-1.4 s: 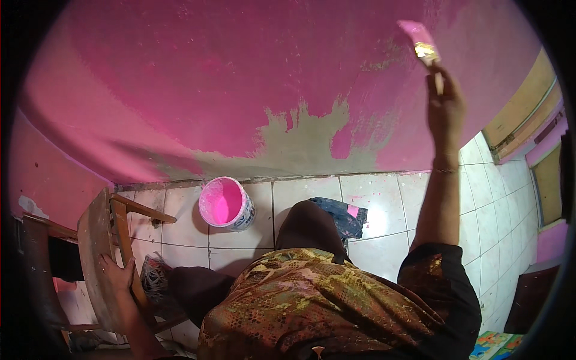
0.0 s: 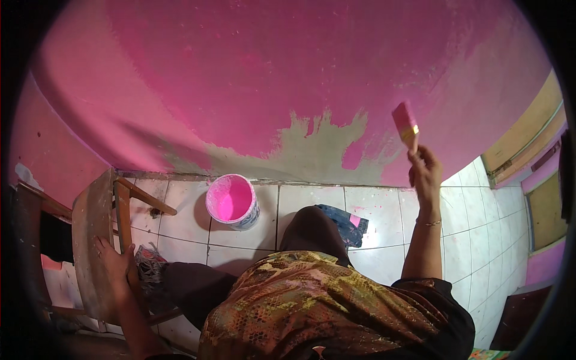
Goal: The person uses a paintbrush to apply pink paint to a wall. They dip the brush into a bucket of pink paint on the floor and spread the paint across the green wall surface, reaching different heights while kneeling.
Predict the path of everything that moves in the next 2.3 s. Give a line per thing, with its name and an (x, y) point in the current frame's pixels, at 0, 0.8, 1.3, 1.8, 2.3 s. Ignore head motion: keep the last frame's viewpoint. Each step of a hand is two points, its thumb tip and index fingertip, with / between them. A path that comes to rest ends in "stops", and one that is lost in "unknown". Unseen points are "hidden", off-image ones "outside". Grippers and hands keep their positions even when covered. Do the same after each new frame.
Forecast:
paintbrush with pink bristles: (409, 130) (399, 104) (454, 77) (410, 139) (446, 90)
right hand: (413, 149)/(410, 146) (402, 124)/(398, 125) (448, 110)/(451, 90) (419, 153)/(413, 145) (444, 112)/(445, 100)

